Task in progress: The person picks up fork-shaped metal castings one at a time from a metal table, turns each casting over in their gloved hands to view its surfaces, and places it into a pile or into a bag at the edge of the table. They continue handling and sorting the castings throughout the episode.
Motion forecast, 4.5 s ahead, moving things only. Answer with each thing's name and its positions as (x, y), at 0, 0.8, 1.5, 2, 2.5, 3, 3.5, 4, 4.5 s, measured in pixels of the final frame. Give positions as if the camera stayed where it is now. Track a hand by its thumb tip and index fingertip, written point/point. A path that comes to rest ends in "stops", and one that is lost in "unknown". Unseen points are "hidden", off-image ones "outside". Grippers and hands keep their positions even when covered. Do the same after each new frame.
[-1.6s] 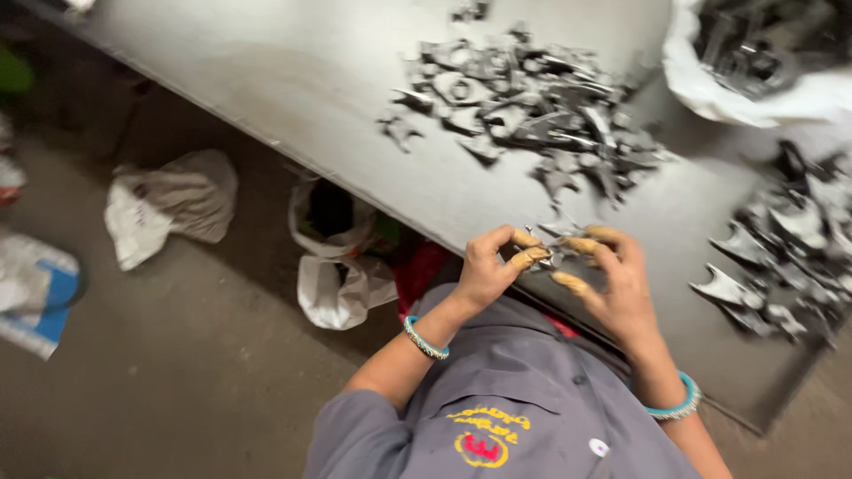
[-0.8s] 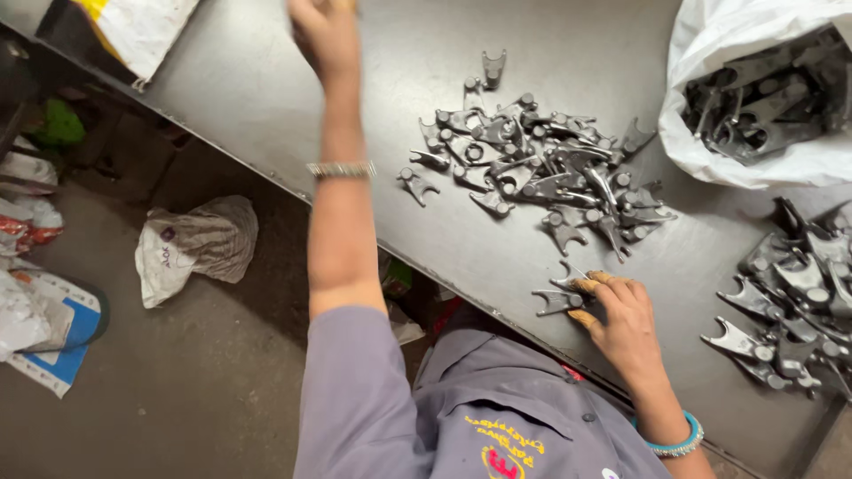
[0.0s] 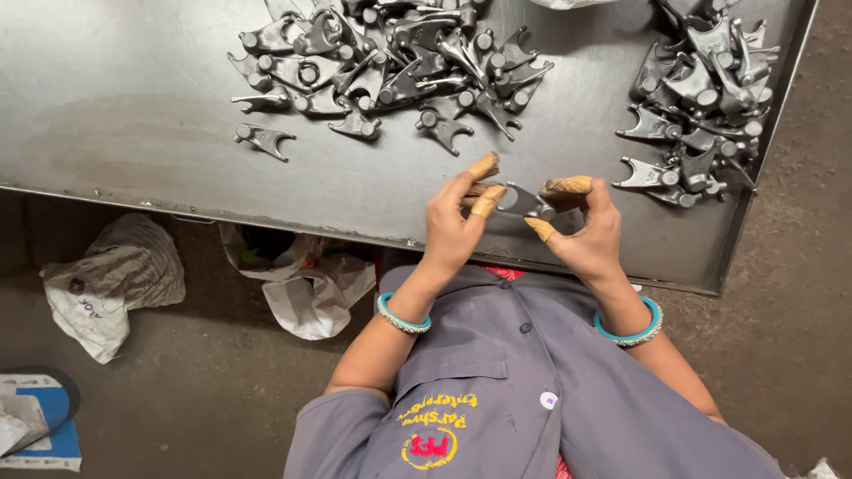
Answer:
grey metal fork casting: (524, 202) (518, 201) (465, 220) (688, 167) hidden hidden hidden hidden hidden
grey metal fork casting: (443, 129) (443, 129) (445, 134) (480, 182) (532, 201) (583, 164) stops
grey metal fork casting: hidden hidden hidden hidden hidden (511, 205) (539, 203) (534, 205) (621, 129)
left hand: (492, 194)/(488, 163) (490, 189)/(498, 193) (442, 148)/(436, 107) (498, 191)/(465, 169) (493, 193)/(480, 188) (475, 189)/(472, 169) (507, 201)/(511, 173) (505, 209)/(506, 187) (515, 92)/(488, 42)
right hand: (530, 217)/(559, 187) (539, 208)/(527, 198) (476, 235)/(456, 207) (657, 169)/(678, 159) (517, 218)/(549, 194) (510, 221)/(532, 205) (565, 200)/(558, 199) (554, 201)/(548, 206) (575, 148)/(608, 119)

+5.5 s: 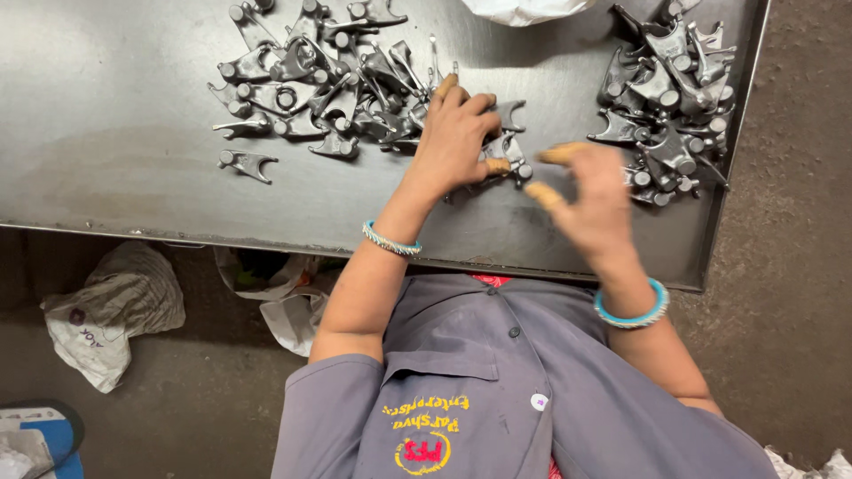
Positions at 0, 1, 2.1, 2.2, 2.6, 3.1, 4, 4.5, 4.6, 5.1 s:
grey metal fork casting: (401, 170) (401, 170) (401, 170) (401, 170) (415, 173) (422, 177) (422, 177) hidden hidden hidden
grey metal fork casting: (513, 160) (533, 217) (510, 222) (501, 232) hidden hidden hidden hidden hidden hidden
grey metal fork casting: hidden hidden (488, 174) (488, 174) (480, 179) (506, 199) (511, 203) (512, 230) (545, 196) hidden
grey metal fork casting: hidden hidden (481, 205) (481, 205) (481, 205) (481, 205) (481, 205) (481, 205) (481, 205) (502, 208)
left hand: (501, 167)/(491, 133) (498, 208)/(494, 173) (484, 207)/(478, 206) (469, 198)/(463, 204) (431, 186)/(436, 186) (478, 207)/(464, 178) (477, 214)/(464, 176) (450, 195)/(442, 169) (439, 194)/(431, 168) (435, 202)/(421, 171)
right hand: (533, 191)/(551, 162) (553, 215)/(553, 206) (534, 208)/(515, 217) (526, 222)/(512, 223) (499, 195)/(465, 167) (527, 205)/(534, 181) (534, 210)/(525, 197) (527, 228)/(527, 228) (547, 182)/(540, 165) (493, 223)/(498, 196)

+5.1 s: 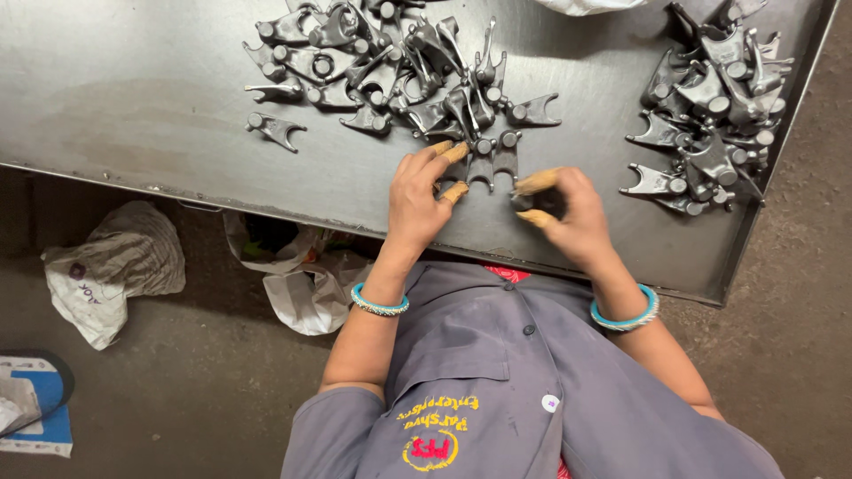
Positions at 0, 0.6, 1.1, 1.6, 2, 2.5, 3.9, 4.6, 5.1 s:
grey metal fork casting: hidden hidden hidden (469, 191) (472, 195) (484, 205) (542, 195) hidden hidden
grey metal fork casting: (506, 156) (506, 156) (506, 156) (522, 201) (596, 191) (712, 131) stops
grey metal fork casting: (481, 164) (481, 164) (481, 164) (481, 164) (481, 164) (481, 164) (481, 164) (481, 164) (514, 185)
left hand: (462, 189)/(452, 155) (464, 186)/(455, 158) (461, 184)/(455, 157) (480, 193)/(471, 174) (489, 199)/(484, 180) (501, 218)/(497, 197) (519, 212)/(509, 163) (463, 155)/(436, 119) (454, 159)/(419, 93)
right hand: (519, 216)/(527, 189) (560, 197)/(549, 175) (555, 138)/(576, 87) (538, 218)/(549, 193) (596, 206)/(620, 195) (702, 157)/(728, 147) (560, 187)/(551, 153) (572, 152)/(567, 160) (512, 188)/(511, 171)

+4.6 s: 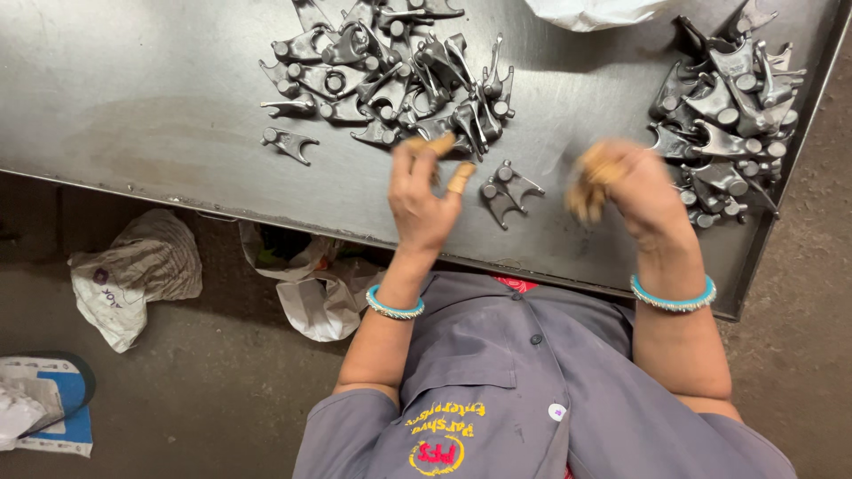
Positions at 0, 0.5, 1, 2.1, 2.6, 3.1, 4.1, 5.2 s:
grey metal fork casting: (518, 184) (521, 198) (544, 222) (578, 197) hidden hidden hidden hidden
grey metal fork casting: (499, 204) (499, 204) (499, 204) (499, 204) (507, 199) (549, 210) hidden hidden
grey metal fork casting: hidden hidden (481, 174) (482, 174) (479, 173) (482, 175) (488, 174) (571, 188)
grey metal fork casting: hidden hidden hidden hidden (461, 172) (463, 175) (460, 168) (490, 189)
left hand: (472, 166)/(446, 132) (464, 170)/(429, 107) (481, 190)/(459, 146) (481, 189)/(459, 149) (475, 197)/(461, 142) (479, 201)/(461, 147) (470, 181)/(458, 140) (509, 201)/(493, 162)
right hand: (581, 164)/(576, 172) (521, 199)/(520, 182) (545, 241)/(557, 210) (596, 194)/(589, 182) (496, 211)/(506, 184) (567, 208)/(565, 184) (488, 184)/(501, 146) (566, 204)/(592, 184)

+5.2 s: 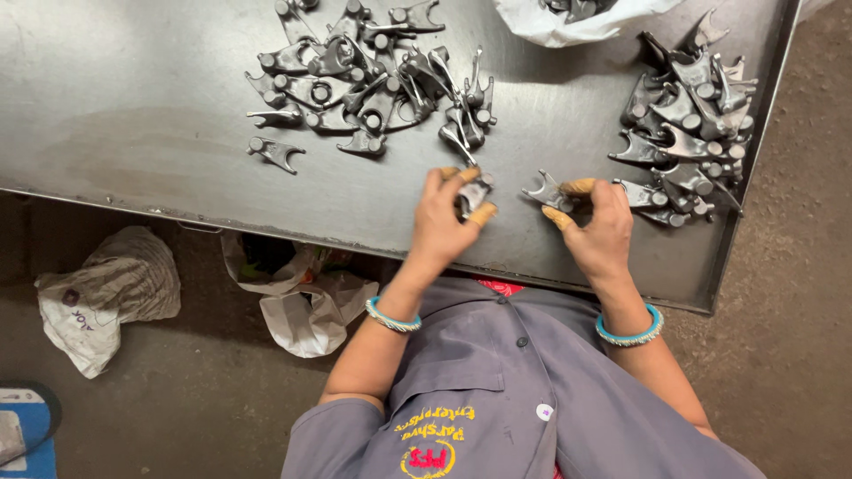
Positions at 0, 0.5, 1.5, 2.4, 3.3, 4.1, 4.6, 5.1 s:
grey metal fork casting: (276, 153) (276, 153) (276, 153) (351, 208) (364, 223) (451, 210) hidden hidden
grey metal fork casting: (550, 194) (542, 224) (522, 203) (553, 215) (542, 212) (555, 220) (573, 214) (561, 224)
grey metal fork casting: (473, 197) (501, 211) hidden hidden hidden hidden hidden hidden
left hand: (492, 208)/(475, 171) (518, 232)/(499, 198) unknown
right hand: (546, 210)/(570, 190) (529, 236)/(548, 213) (542, 207)/(537, 177) (551, 228)/(572, 202) (557, 231)/(545, 218) (549, 251)/(557, 221) (603, 215)/(557, 221) (584, 220)/(545, 245)

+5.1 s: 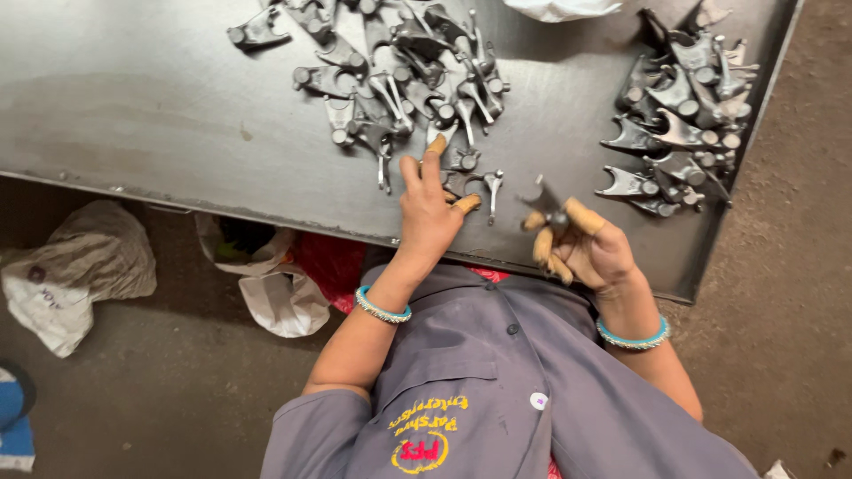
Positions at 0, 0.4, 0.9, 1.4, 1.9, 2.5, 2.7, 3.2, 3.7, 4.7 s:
grey metal fork casting: hidden hidden (460, 181) (463, 182) (472, 189) (512, 207) (512, 206) (518, 209) (517, 208) hidden
grey metal fork casting: (493, 193) (493, 193) (514, 207) (527, 198) (548, 196) (552, 204) (550, 201) (741, 120) (728, 84) (727, 89)
grey metal fork casting: (465, 161) (465, 161) (465, 161) (465, 161) (469, 164) (499, 182) stops
left hand: (477, 199)/(441, 139) (476, 197)/(441, 140) (478, 200)/(451, 144) (467, 202)/(457, 154) (465, 204)/(463, 157) (504, 219)/(498, 178) (500, 213)/(490, 186) (497, 219)/(492, 203) (493, 218)/(488, 197) (475, 230)/(464, 190)
right hand: (573, 203)/(533, 228) (574, 146)/(577, 109) (521, 215)/(526, 191) (517, 216)/(546, 181) (573, 198)/(565, 197) (580, 207)/(567, 202) (578, 203)/(568, 201) (723, 131)/(773, 126) (737, 113)/(760, 96) (508, 196)/(517, 170)

